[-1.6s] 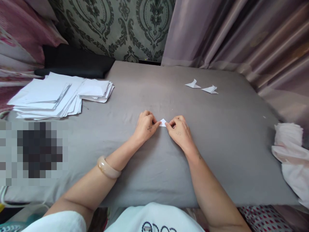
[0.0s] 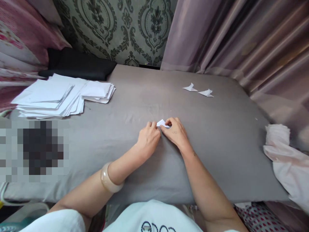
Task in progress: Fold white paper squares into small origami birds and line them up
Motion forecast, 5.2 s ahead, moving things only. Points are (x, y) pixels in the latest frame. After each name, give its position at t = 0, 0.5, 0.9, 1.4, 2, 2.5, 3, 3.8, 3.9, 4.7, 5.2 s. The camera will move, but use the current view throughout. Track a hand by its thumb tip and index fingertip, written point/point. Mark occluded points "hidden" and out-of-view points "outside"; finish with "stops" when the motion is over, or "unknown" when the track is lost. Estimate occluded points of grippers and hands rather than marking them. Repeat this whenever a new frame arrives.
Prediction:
white origami paper square: (162, 124) (162, 123) (162, 122) (163, 119) (164, 117) (163, 117) (163, 118) (162, 122) (160, 125) (160, 121) (157, 120)
left hand: (153, 137)/(155, 135) (155, 131)/(155, 134) (155, 125)/(157, 125) (161, 119)/(160, 119) (163, 123)/(161, 115) (161, 117)/(160, 112) (160, 116)/(160, 112) (161, 124)/(163, 117) (161, 125)/(163, 120) (159, 116)/(162, 118) (158, 116)/(158, 116)
right hand: (162, 126)/(165, 125) (171, 127)/(166, 124) (166, 127)/(163, 125) (165, 122)/(162, 120) (166, 123)/(165, 112) (167, 121)/(166, 114) (166, 121)/(165, 115) (167, 119)/(165, 119) (165, 122)/(162, 122) (167, 119)/(164, 122) (166, 121)/(170, 115)

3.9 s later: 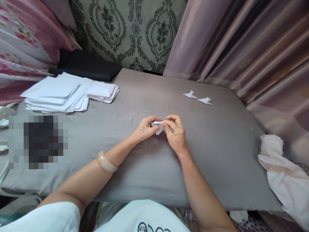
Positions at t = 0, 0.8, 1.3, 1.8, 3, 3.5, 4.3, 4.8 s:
white origami paper square: (159, 127) (159, 123) (157, 122) (155, 123) (158, 119) stops
left hand: (160, 127)/(162, 123) (159, 119)/(161, 121) (158, 118)/(158, 118) (148, 121)/(148, 108) (158, 126)/(156, 128) (157, 126)/(156, 126) (158, 126)/(156, 126) (158, 123)/(153, 128)
right hand: (164, 124)/(161, 124) (166, 122)/(164, 125) (165, 124)/(169, 119) (166, 126)/(161, 123) (166, 129)/(164, 130) (167, 128)/(165, 130) (170, 129)/(166, 128) (166, 132)/(158, 130)

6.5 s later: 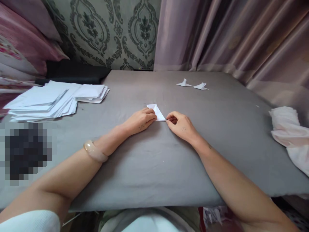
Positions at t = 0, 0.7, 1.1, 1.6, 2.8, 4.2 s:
left hand: (156, 118)/(158, 121) (155, 120)/(162, 122) (153, 121)/(165, 122) (146, 122)/(151, 127) (154, 119)/(154, 122) (145, 117)/(155, 110)
right hand: (169, 121)/(166, 120) (171, 120)/(164, 121) (172, 120)/(164, 119) (170, 123)/(162, 122) (169, 121)/(164, 122) (169, 123)/(161, 123)

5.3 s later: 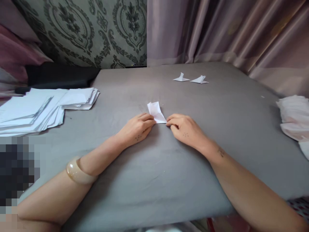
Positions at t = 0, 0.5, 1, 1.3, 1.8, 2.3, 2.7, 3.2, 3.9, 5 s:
left hand: (153, 125)/(158, 125) (162, 133)/(166, 122) (154, 119)/(150, 109) (151, 123)/(155, 126) (153, 122)/(154, 124) (152, 121)/(153, 113) (147, 116)/(145, 106) (156, 126)/(160, 125) (163, 136)/(168, 125) (155, 125)/(154, 129)
right hand: (174, 125)/(165, 128) (178, 120)/(170, 122) (167, 119)/(163, 121) (172, 118)/(165, 121) (167, 124)/(166, 125) (168, 122)/(162, 123) (167, 125)/(159, 126) (171, 127)/(161, 128) (178, 123)/(172, 127) (166, 126)/(167, 128)

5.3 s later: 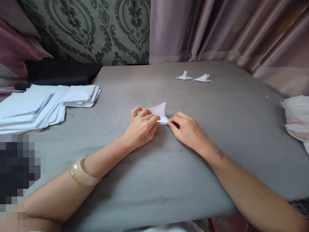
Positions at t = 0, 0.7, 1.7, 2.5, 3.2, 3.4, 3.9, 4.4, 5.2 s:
white origami paper square: (160, 114) (160, 113) (161, 113) (162, 115) (163, 114) (164, 114) (162, 115) (162, 115) (155, 106)
left hand: (158, 122)/(159, 123) (160, 119)/(160, 116) (153, 120)/(157, 117) (157, 127)/(164, 128) (159, 126)/(171, 126) (162, 128)/(175, 126) (152, 120)/(153, 115) (154, 119)/(158, 116) (148, 108)/(146, 112)
right hand: (170, 123)/(169, 126) (172, 128)/(162, 129) (169, 129)/(160, 127) (187, 126)/(176, 129) (181, 114)/(176, 116) (179, 114)/(175, 115) (173, 109)/(169, 109) (168, 110)/(164, 115) (166, 111)/(170, 107)

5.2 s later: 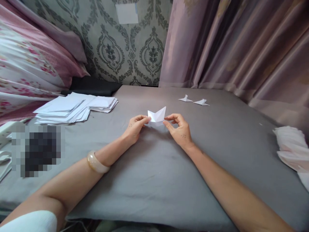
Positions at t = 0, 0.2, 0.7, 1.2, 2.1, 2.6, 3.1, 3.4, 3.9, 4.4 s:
white origami paper square: (157, 117) (157, 118) (159, 120) (159, 122) (159, 126) (159, 126) (160, 123) (160, 124) (158, 129) (155, 132)
left hand: (152, 118)/(150, 121) (152, 118)/(151, 122) (157, 121)/(156, 119) (158, 123)/(158, 121) (158, 122)/(155, 123) (159, 124)/(156, 119) (159, 125)/(154, 124) (161, 130)/(159, 129) (160, 125)/(158, 127) (158, 123)/(155, 127)
right hand: (164, 122)/(169, 119) (164, 123)/(166, 121) (166, 122)/(164, 118) (164, 123)/(162, 121) (163, 125)/(162, 125) (161, 124)/(165, 121) (160, 126)/(160, 124) (161, 125)/(160, 124) (158, 128)/(157, 129) (157, 129)/(156, 132)

